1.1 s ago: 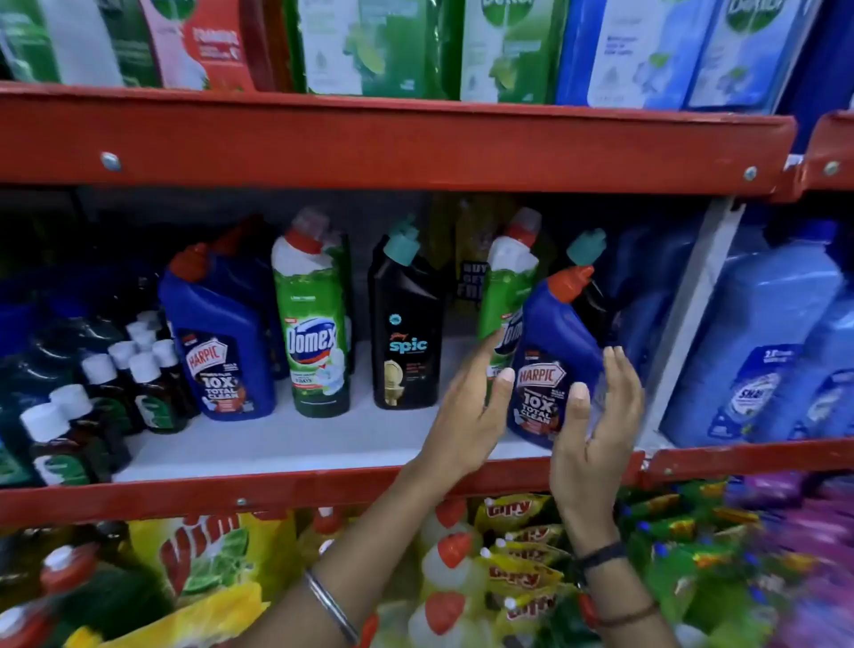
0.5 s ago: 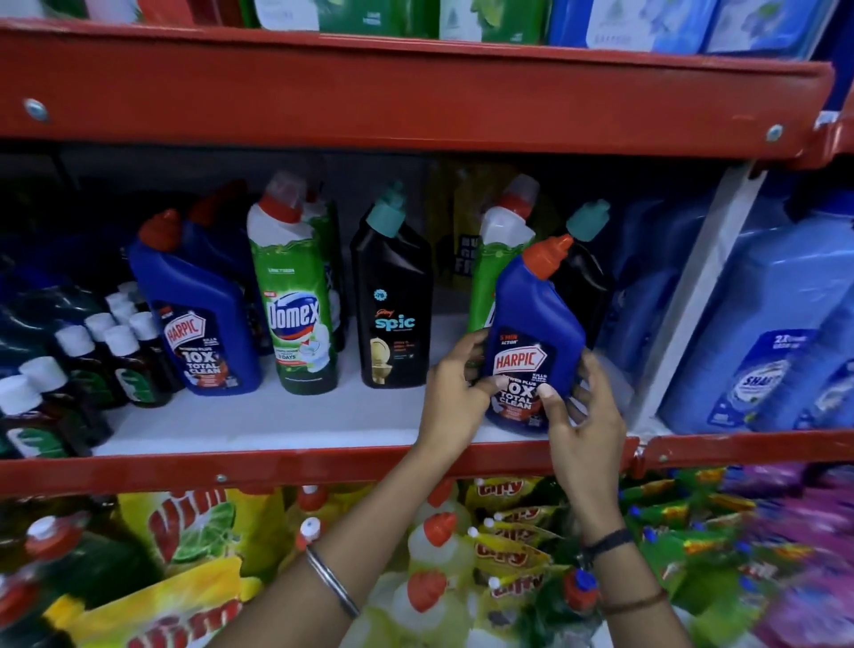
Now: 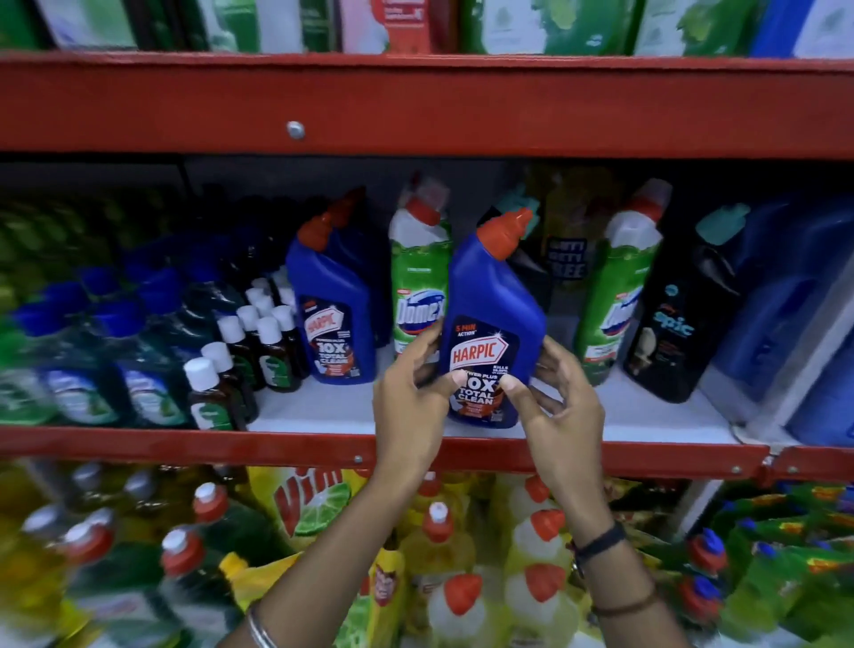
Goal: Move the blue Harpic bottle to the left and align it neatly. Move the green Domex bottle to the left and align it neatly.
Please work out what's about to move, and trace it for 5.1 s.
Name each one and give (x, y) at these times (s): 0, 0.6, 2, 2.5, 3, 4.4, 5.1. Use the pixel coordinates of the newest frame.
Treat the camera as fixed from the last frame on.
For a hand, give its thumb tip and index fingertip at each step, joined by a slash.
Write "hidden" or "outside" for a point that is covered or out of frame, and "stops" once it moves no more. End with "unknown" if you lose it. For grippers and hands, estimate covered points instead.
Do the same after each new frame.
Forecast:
blue Harpic bottle: (490, 325) (326, 337) (319, 335) stops
green Domex bottle: (618, 287) (618, 287) (623, 285) (627, 290) (612, 304) (424, 309) (424, 312)
left hand: (460, 374)/(446, 319) (306, 384)/(283, 330) (588, 344)/(575, 310) (601, 337)/(591, 296) (574, 353)/(566, 313) (407, 373)/(388, 324) (636, 344)/(620, 309)
right hand: (507, 378)/(530, 334) (348, 372)/(367, 336) (623, 336)/(638, 302) (633, 346)/(655, 308) (611, 355)/(641, 315) (435, 363)/(456, 324) (673, 352)/(735, 334)

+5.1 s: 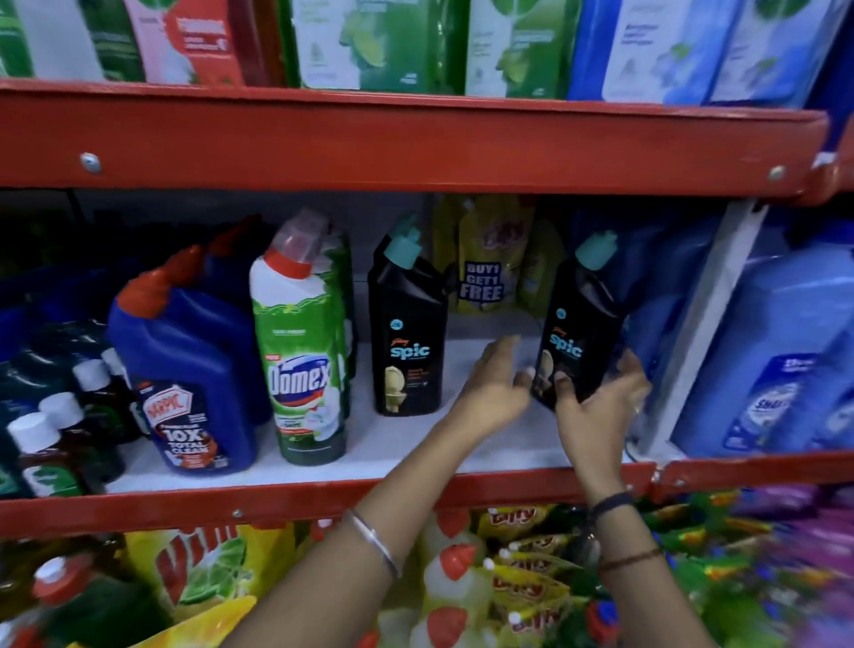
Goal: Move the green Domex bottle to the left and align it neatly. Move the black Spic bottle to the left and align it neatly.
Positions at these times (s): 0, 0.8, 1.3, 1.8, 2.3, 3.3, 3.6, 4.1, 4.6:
black Spic bottle: (578, 327) (542, 329) (419, 351) (413, 357) stops
left hand: (527, 368)/(514, 333) (510, 375)/(504, 346) (394, 406)/(363, 332) (390, 395)/(356, 342) (375, 395)/(353, 345) (208, 418)/(249, 357) (154, 440)/(199, 373) (71, 417)/(105, 365) (40, 422)/(98, 365)
right hand: (560, 375)/(616, 354) (551, 380)/(573, 334) (433, 406)/(451, 362) (449, 389)/(448, 365) (458, 388)/(437, 371) (326, 398)/(320, 363) (265, 449)/(315, 385) (168, 429)/(212, 382) (162, 421)/(193, 384)

